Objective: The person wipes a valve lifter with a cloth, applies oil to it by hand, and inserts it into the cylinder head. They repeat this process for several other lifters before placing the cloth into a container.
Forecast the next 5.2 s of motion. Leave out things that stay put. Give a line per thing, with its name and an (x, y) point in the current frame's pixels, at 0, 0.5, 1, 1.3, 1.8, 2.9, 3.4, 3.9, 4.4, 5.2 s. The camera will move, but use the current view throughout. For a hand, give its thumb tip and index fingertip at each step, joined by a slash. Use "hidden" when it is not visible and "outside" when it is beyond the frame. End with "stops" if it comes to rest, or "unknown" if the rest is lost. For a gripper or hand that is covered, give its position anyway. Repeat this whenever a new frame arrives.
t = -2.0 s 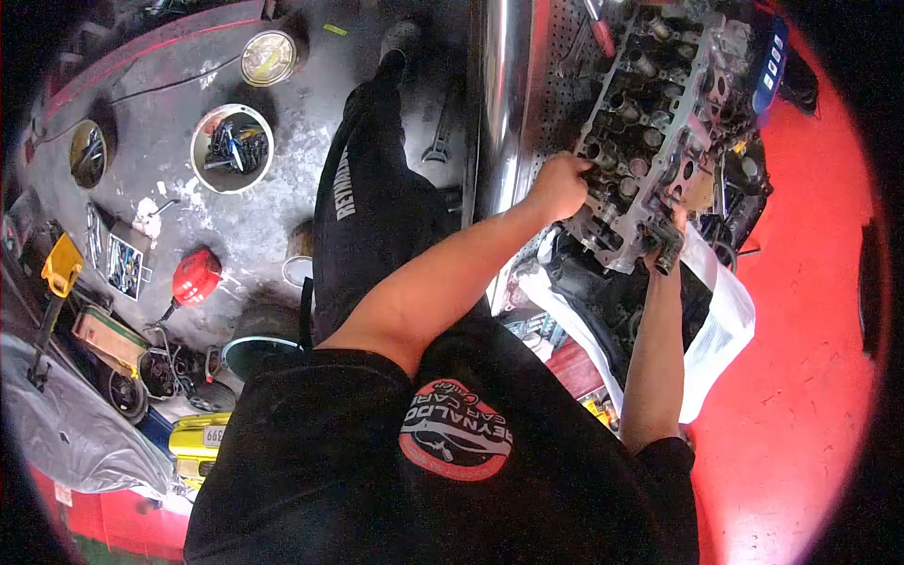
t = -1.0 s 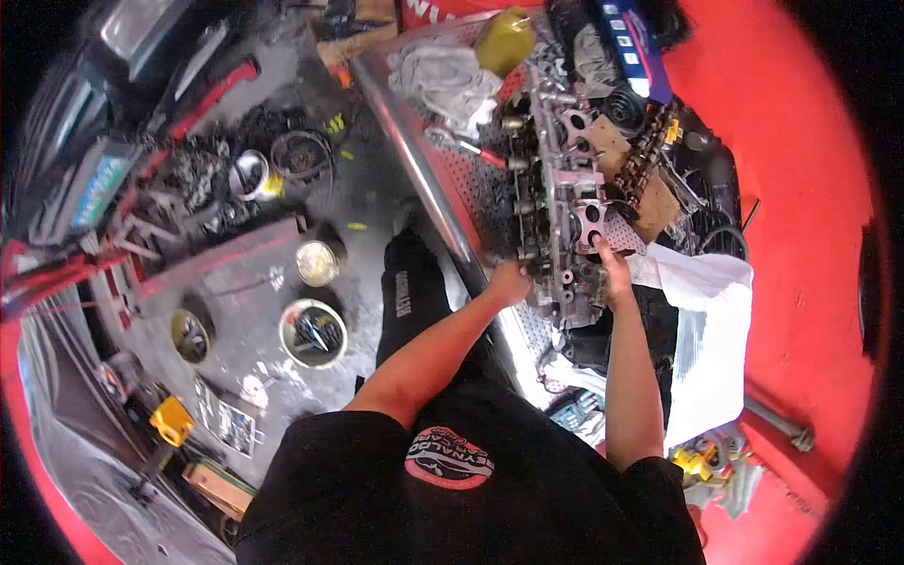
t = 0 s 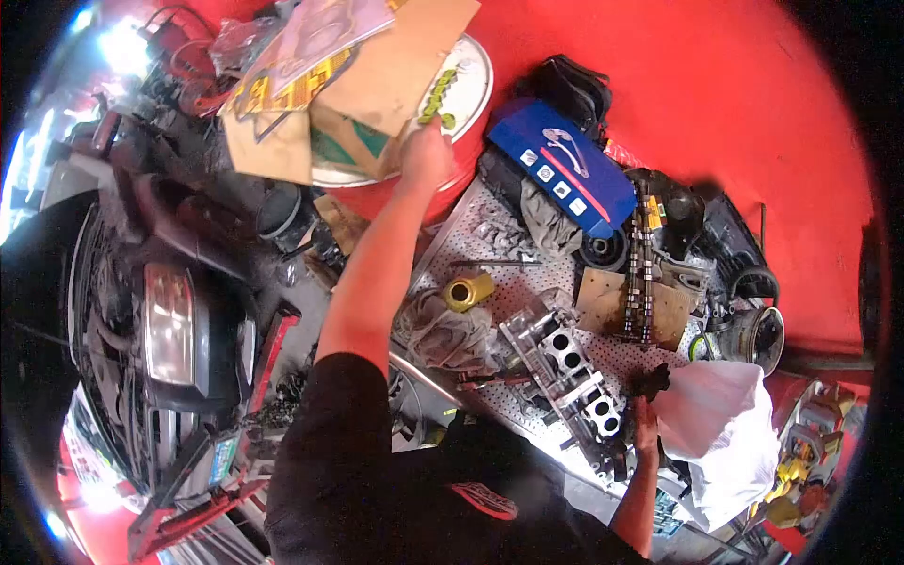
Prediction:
steel valve lifter: hidden hidden (457, 237) (469, 273) hidden (526, 372) (547, 548) outside outside outside
steel valve lifter: hidden hidden (567, 360) (515, 341) (543, 389) hidden hidden hidden hidden hidden
strip of yellow tape: hidden hidden (455, 236) (467, 273) hidden (527, 362) (513, 480) (495, 563) outside outside
left hand: (444, 137)/(439, 125) (452, 125)/(441, 119) (472, 242)/(458, 226) (479, 277)/(469, 264) (455, 119)/(445, 124) (531, 387)/(514, 365) (528, 553)/(524, 549) outside outside outside
right hand: (637, 409)/(635, 402) (634, 398)/(640, 393) (578, 359)/(574, 351) (528, 340)/(523, 328) (556, 386)/(548, 385) (533, 402)/(543, 368) (547, 546)/(557, 543) outside outside outside

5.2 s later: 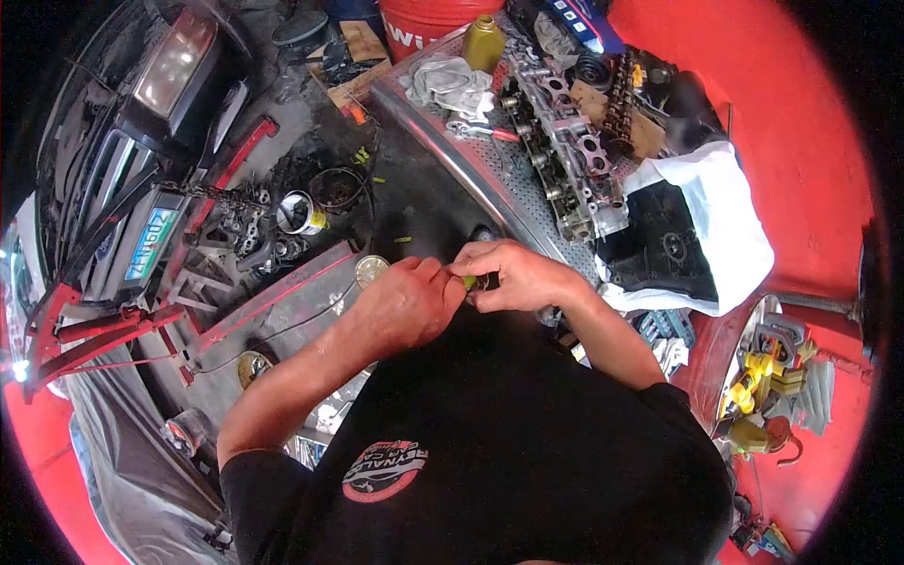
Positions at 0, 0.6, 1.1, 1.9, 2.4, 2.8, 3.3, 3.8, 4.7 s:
steel valve lifter: (477, 282) (467, 272) (447, 303) (443, 287) (453, 264) (482, 235) (458, 207) (446, 211) (499, 197)
strip of yellow tape: (468, 282) (458, 273) (440, 309) (435, 287) (448, 269) (487, 261) (460, 234) hidden hidden
left hand: (441, 303)/(443, 292) (450, 283)/(457, 258) (424, 301)/(437, 296) (424, 282)/(419, 280) (435, 283)/(434, 274) (461, 282)/(445, 211) (455, 249)/(438, 230) (436, 248)/(434, 236) (453, 260)/(451, 254)
right hand: (478, 298)/(451, 274) (475, 276)/(453, 260) (450, 307)/(435, 284) (443, 283)/(448, 285) (465, 258)/(461, 262) (497, 212)/(479, 220) (488, 191)/(454, 198) (469, 199)/(452, 213) (528, 194)/(486, 183)

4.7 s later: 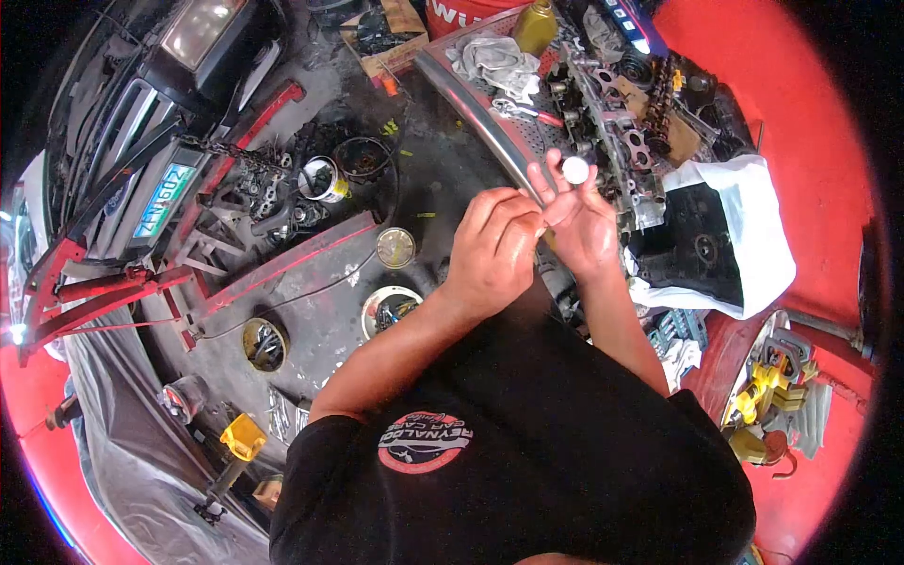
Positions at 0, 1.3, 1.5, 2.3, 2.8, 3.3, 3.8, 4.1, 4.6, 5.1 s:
steel valve lifter: (575, 171) hidden hidden hidden hidden (556, 22) (505, 35) (511, 104) hidden hidden
strip of yellow tape: hidden hidden hidden hidden hidden (556, 36) (506, 64) (468, 111) (480, 136) (507, 142)
gray-white cloth rag: (497, 69) (505, 39) (500, 47) (497, 48) (496, 50) (494, 67) stops
left hand: (534, 226)/(537, 218) (514, 55)/(518, 51) (517, 56)/(522, 52) (520, 44)/(525, 34) (512, 43)/(518, 36) (545, 50)/(533, 35) (511, 92)/(517, 78) (457, 90)/(472, 92) (473, 119)/(478, 122) (499, 123)/(504, 122)
right hand: (603, 173)/(564, 156) (533, 59)/(523, 59) (526, 60)/(518, 60) (533, 45)/(518, 46) (534, 39)/(522, 41) (573, 24)/(546, 19) (530, 35)/(495, 41) (516, 73)/(493, 81) (498, 143)/(485, 141) (518, 147)/(506, 129)

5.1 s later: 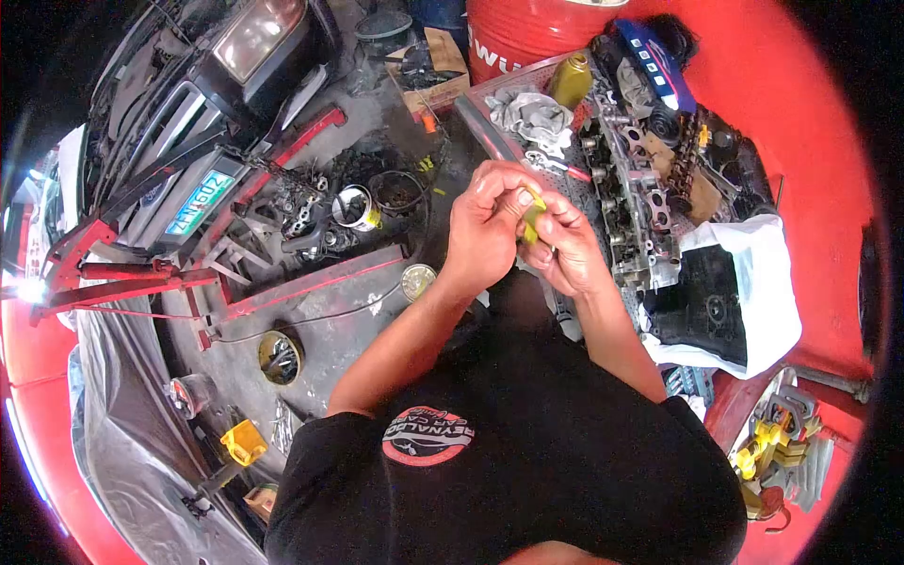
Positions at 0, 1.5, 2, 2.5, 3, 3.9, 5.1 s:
steel valve lifter: hidden (574, 186) (567, 189) (542, 182) (519, 196) (564, 118) hidden
strip of yellow tape: (533, 212) (398, 136) (352, 157) (320, 173) hidden hidden hidden
left hand: (528, 194)/(532, 193) (397, 178)/(390, 150) (328, 202)/(327, 193) (337, 197)/(333, 186) (334, 197)/(307, 182) (515, 109)/(506, 85) (543, 97)/(543, 98)
right hand: (542, 218)/(533, 199) (596, 199)/(570, 170) (589, 193)/(558, 174) (546, 188)/(536, 180) (519, 196)/(512, 191) (563, 114)/(557, 115) (549, 106)/(544, 108)

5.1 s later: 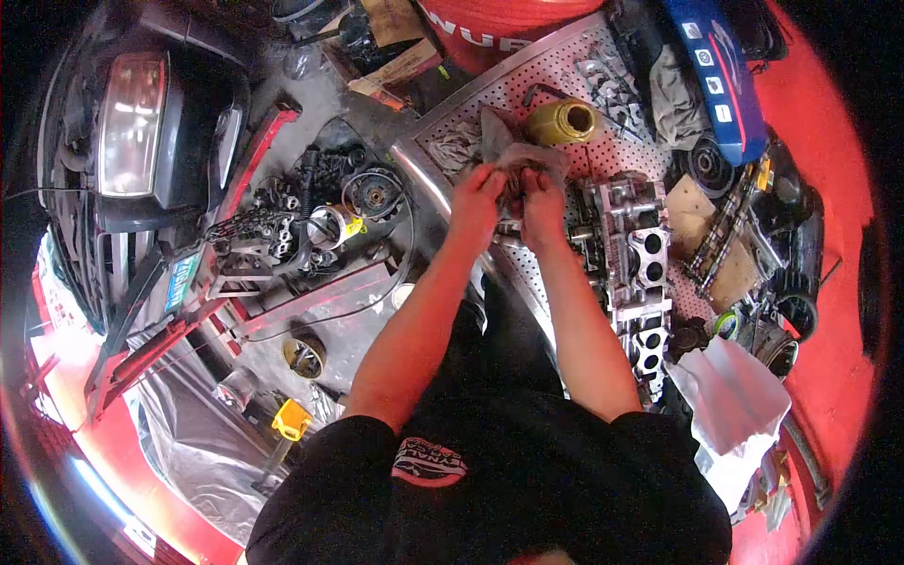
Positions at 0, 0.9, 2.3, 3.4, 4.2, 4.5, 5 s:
steel valve lifter: hidden hidden hidden (475, 466) (499, 482) (507, 486) (486, 544)
gray-white cloth rag: (523, 162) (531, 169) (510, 177) stops
left hand: (509, 180)/(511, 173) (517, 173)/(516, 164) (476, 371)/(484, 364) (467, 480)/(467, 478) (490, 477)/(487, 466) (498, 486)/(501, 476) (488, 536)/(470, 544)
right hand: (526, 171)/(517, 173) (534, 184)/(526, 189) (529, 331)/(514, 334) (495, 456)/(479, 448) (512, 484)/(491, 475) (517, 487)/(497, 478) (497, 554)/(490, 543)

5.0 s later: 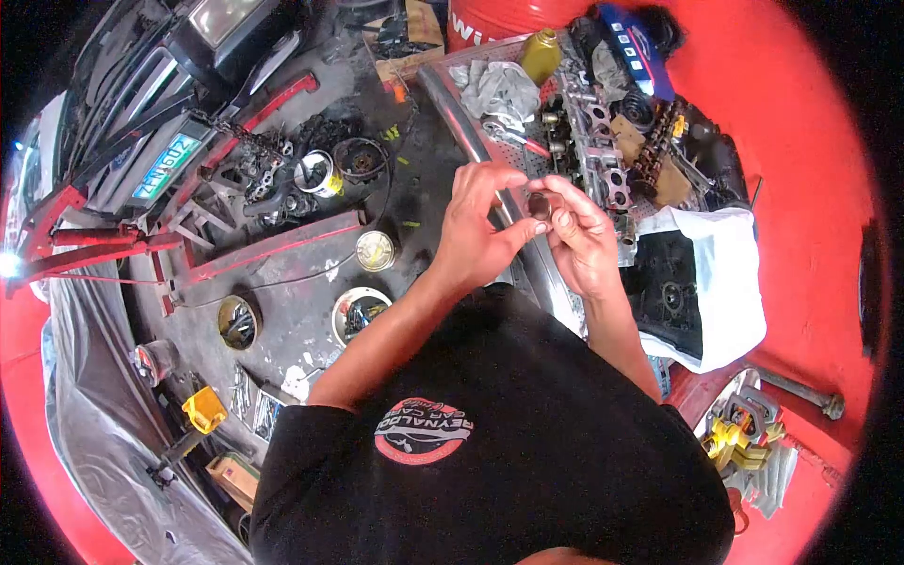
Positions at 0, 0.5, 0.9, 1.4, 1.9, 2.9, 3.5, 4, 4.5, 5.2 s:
steel valve lifter: (540, 206) (566, 218) (555, 221) (553, 224) (569, 219) (602, 194) (576, 178) (583, 182) (591, 162) (603, 164)
micrometer with red handle: (514, 138) (514, 138) (514, 138) (514, 138) (514, 138) (555, 141) (595, 147) (596, 145) (574, 150) (561, 143)
left hand: (534, 223)/(523, 183) (546, 220)/(549, 196) (533, 228)/(542, 203) (505, 205)/(508, 204) (525, 160)/(522, 158) (557, 151)/(567, 139) (591, 140)/(597, 138) (581, 134)/(580, 131) (559, 139)/(564, 139) (565, 151)/(581, 147)
right hand: (561, 212)/(548, 178) (562, 234)/(570, 199) (550, 238)/(557, 206) (577, 213)/(544, 208) (578, 212)/(562, 210) (612, 194)/(602, 184) (585, 176)/(573, 173) (602, 188)/(581, 172) (607, 177)/(593, 162) (620, 178)/(611, 155)

